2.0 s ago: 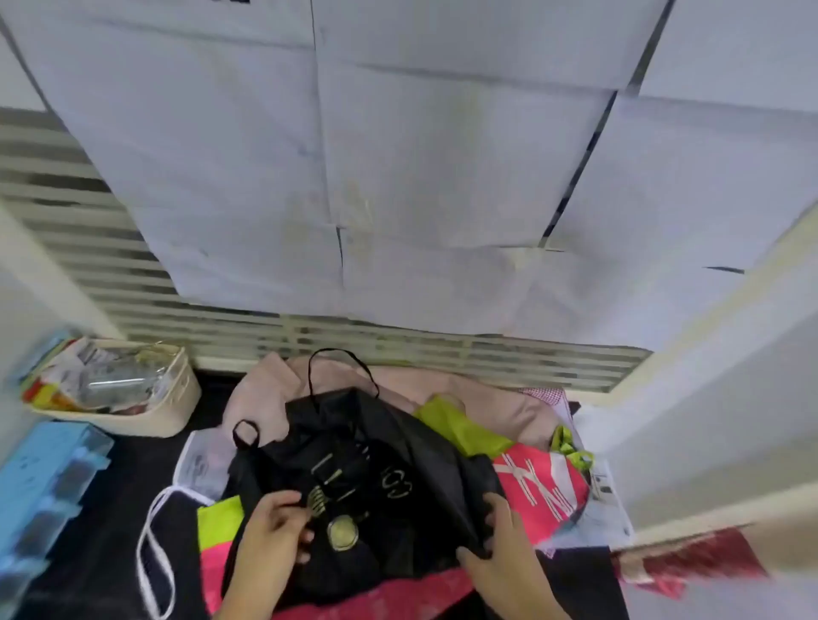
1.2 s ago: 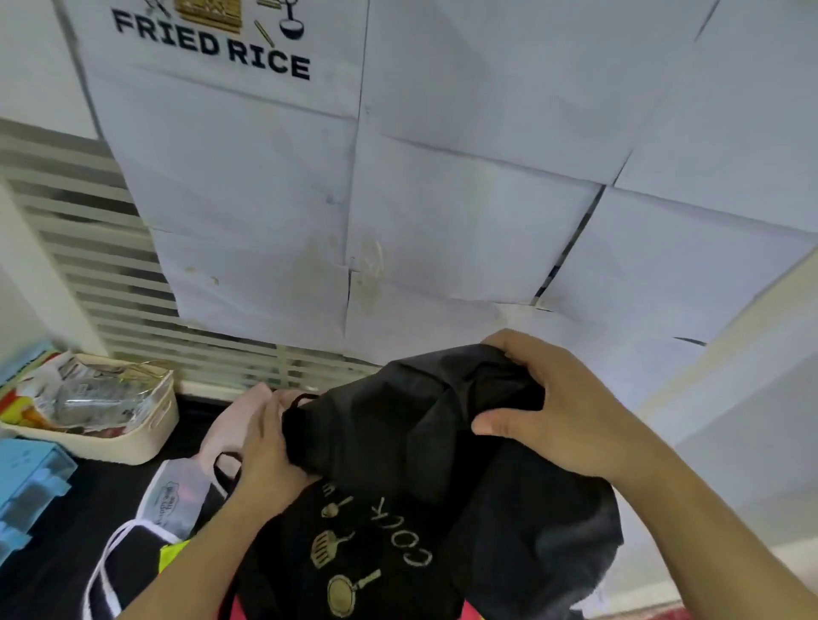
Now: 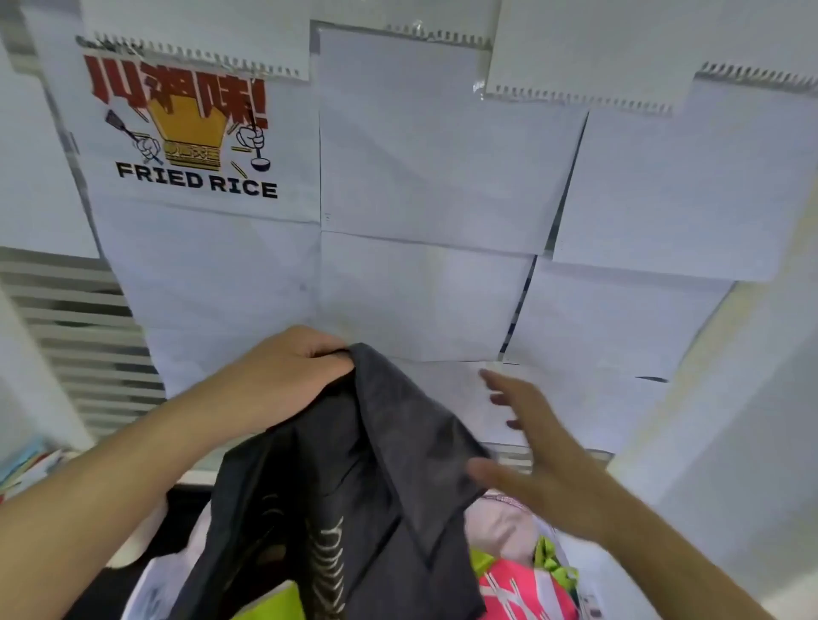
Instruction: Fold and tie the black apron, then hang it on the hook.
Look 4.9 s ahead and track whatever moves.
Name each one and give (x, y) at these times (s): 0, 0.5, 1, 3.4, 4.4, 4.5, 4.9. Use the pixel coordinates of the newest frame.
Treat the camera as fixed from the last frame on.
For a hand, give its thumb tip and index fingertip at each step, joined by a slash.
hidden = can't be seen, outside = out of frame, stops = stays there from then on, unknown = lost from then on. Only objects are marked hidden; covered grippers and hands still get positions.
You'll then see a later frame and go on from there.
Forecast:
black apron with gold cooking print: (358, 499) (366, 482) (415, 486) hidden outside outside outside
left hand: (366, 353)/(372, 379) (325, 384)/(329, 396) (264, 460)/(270, 467) unknown
right hand: (462, 470)/(480, 368) (512, 414)/(495, 401) (588, 473)/(582, 484) unknown

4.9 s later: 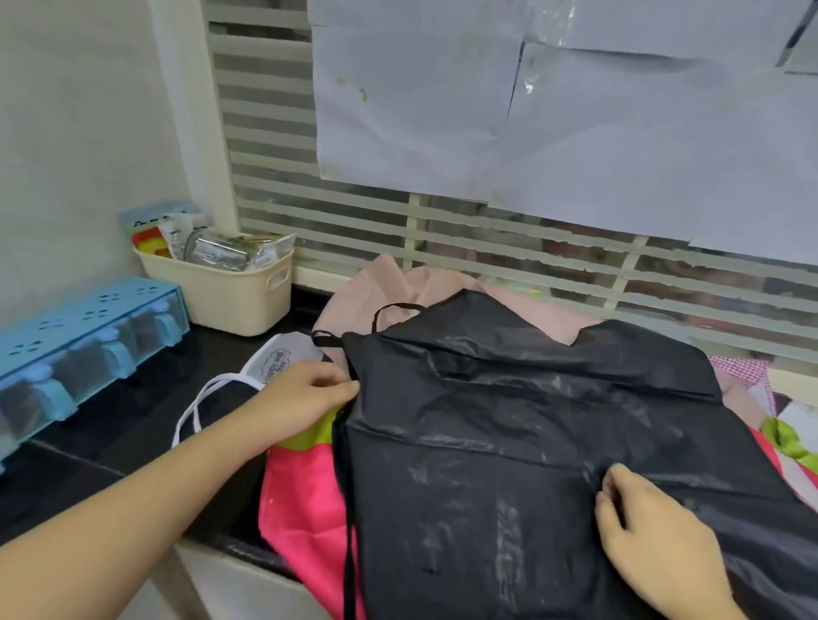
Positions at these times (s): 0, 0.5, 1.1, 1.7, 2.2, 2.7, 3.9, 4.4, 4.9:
black apron with gold cooking print: (537, 454) (521, 469) (485, 474) (457, 463) (491, 444) (471, 426) (503, 413) (524, 484) (530, 485)
left hand: (358, 389)/(353, 403) (237, 351)/(243, 348) (323, 411)/(335, 388) (356, 444)/(364, 385) (452, 455)/(457, 400) (440, 464)/(432, 428) (459, 431)/(453, 388) (495, 532)/(501, 472) outside/(537, 587)
right hand: (600, 490)/(616, 503) (606, 491)/(627, 512) (521, 468)/(521, 419) (575, 416)/(589, 364) (596, 345)/(581, 305) (490, 324)/(503, 333) (638, 460)/(643, 408) (689, 584)/(641, 501) outside

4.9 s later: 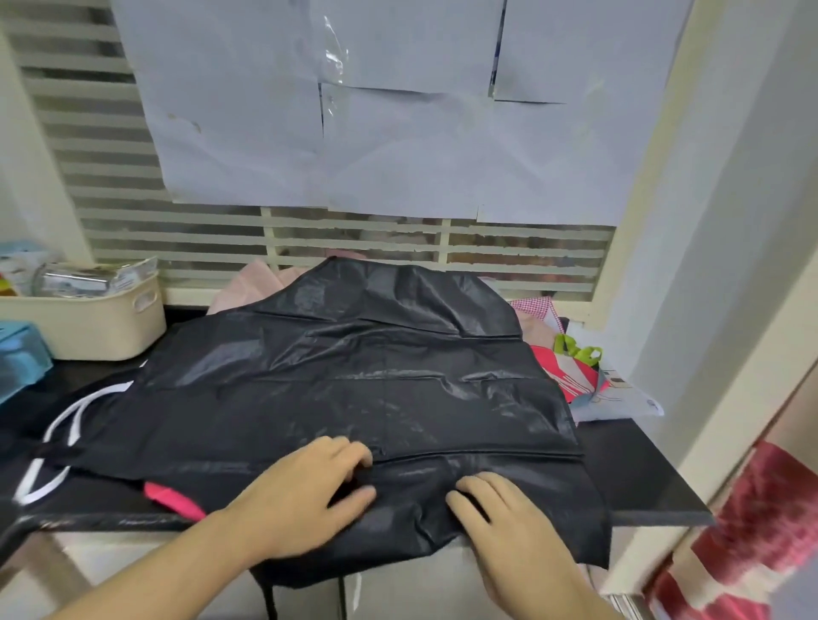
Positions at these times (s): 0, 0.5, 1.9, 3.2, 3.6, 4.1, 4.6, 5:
black apron with gold cooking print: (364, 403) (349, 387) (405, 412) (400, 403) (400, 409) (393, 413) (381, 411) (377, 414)
left hand: (378, 487)/(372, 466) (287, 508)/(307, 468) (293, 330)/(295, 338) (267, 246)/(275, 242) (296, 319)/(291, 271) (393, 417)/(398, 381) (351, 401)/(345, 367) (247, 427)/(268, 392)
right hand: (482, 549)/(455, 510) (479, 478)/(500, 466) (555, 358)/(558, 377) (425, 397)/(428, 368) (427, 399)/(429, 369) (436, 410)/(436, 371) (405, 423)/(401, 384) (414, 437)/(407, 394)

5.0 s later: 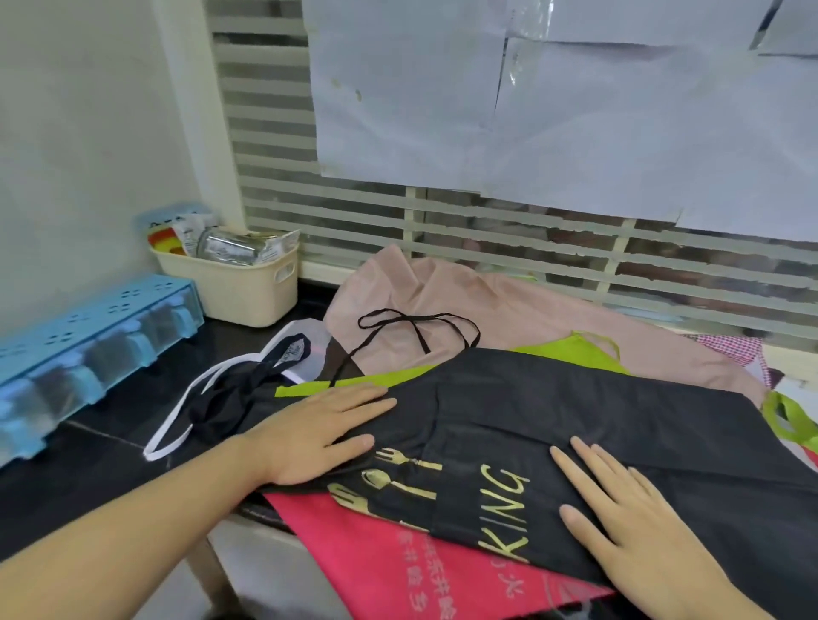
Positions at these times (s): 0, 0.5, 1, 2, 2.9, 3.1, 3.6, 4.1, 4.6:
black apron with gold cooking print: (524, 460) (505, 456) (505, 458) (550, 470) (550, 446) (576, 454) (532, 454) (535, 463) (524, 463)
left hand: (371, 436)/(395, 398) (360, 456)/(378, 413) (272, 403)/(284, 375) (561, 564)/(529, 531) (437, 466)/(420, 464) (407, 423)/(389, 425) (427, 350)/(392, 352) (539, 467)/(547, 423) (433, 423)/(434, 387)
right hand: (576, 509)/(563, 442) (492, 519)/(483, 446) (493, 519)/(481, 449) (667, 597)/(642, 564) outside outside outside (594, 479)/(582, 430) (633, 473)/(640, 435)

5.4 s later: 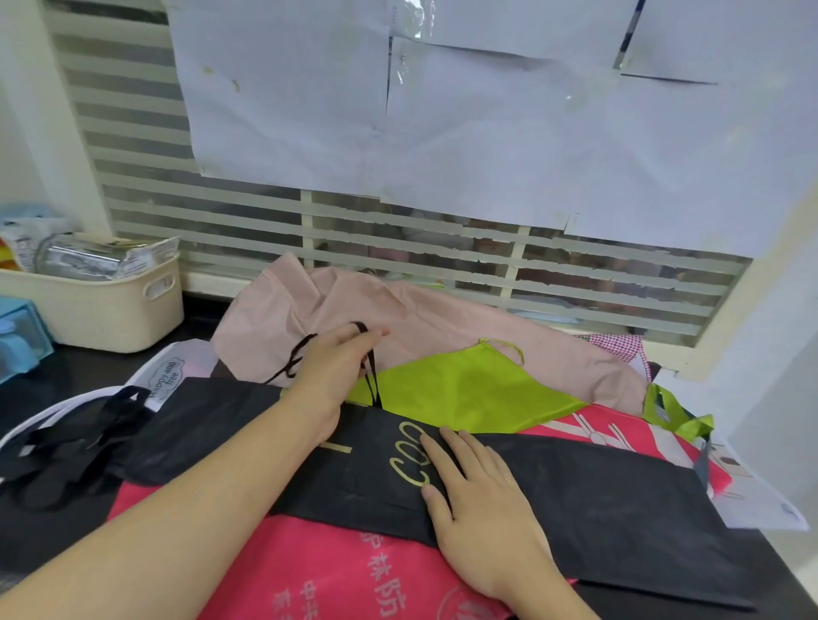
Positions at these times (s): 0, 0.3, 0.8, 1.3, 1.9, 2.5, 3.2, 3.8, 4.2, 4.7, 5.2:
black apron with gold cooking print: (422, 476) (417, 485) (406, 493) (426, 480) (420, 481) (410, 486) (420, 492) (402, 490) (370, 478) (306, 475) (264, 478)
left hand: (379, 331)/(390, 334) (348, 310)/(369, 296) outside (328, 419)/(323, 425) (425, 482)/(437, 434) (387, 513)/(409, 459) (482, 545)/(485, 468) (499, 565)/(484, 464) (381, 370)/(423, 404) (285, 472)/(297, 457) (160, 446)/(176, 427)
right hand: (429, 479)/(427, 422) (430, 482)/(428, 428) (429, 480)/(429, 429) (431, 479)/(431, 428) (430, 481)/(430, 430) (686, 515)/(715, 498) (715, 563)/(747, 587) (599, 516)/(594, 518) (450, 509)/(456, 488) (428, 583)/(415, 480) (420, 552)/(405, 458)

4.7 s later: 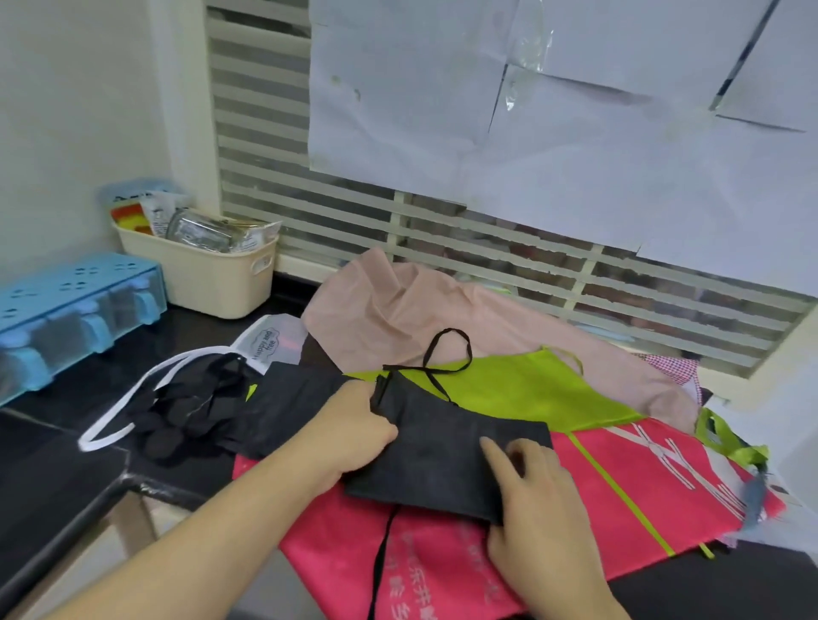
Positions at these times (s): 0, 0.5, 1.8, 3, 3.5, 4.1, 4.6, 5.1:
black apron with gold cooking print: (403, 441) (366, 438) (379, 441) (482, 487) (436, 482) (425, 467) (418, 465) (427, 473)
left hand: (389, 434)/(399, 423) (282, 399)/(291, 385) (395, 445)/(394, 390) (555, 544)/(531, 455) (441, 391)/(447, 426) (394, 418)/(388, 397) (446, 461)/(441, 416) (414, 453)/(388, 395)
right hand: (507, 547)/(492, 460) (500, 520)/(486, 439) (484, 464)/(501, 461) (556, 520)/(572, 542) (469, 570)/(464, 478) (491, 566)/(483, 520) (457, 467)/(445, 424) (500, 490)/(501, 445)

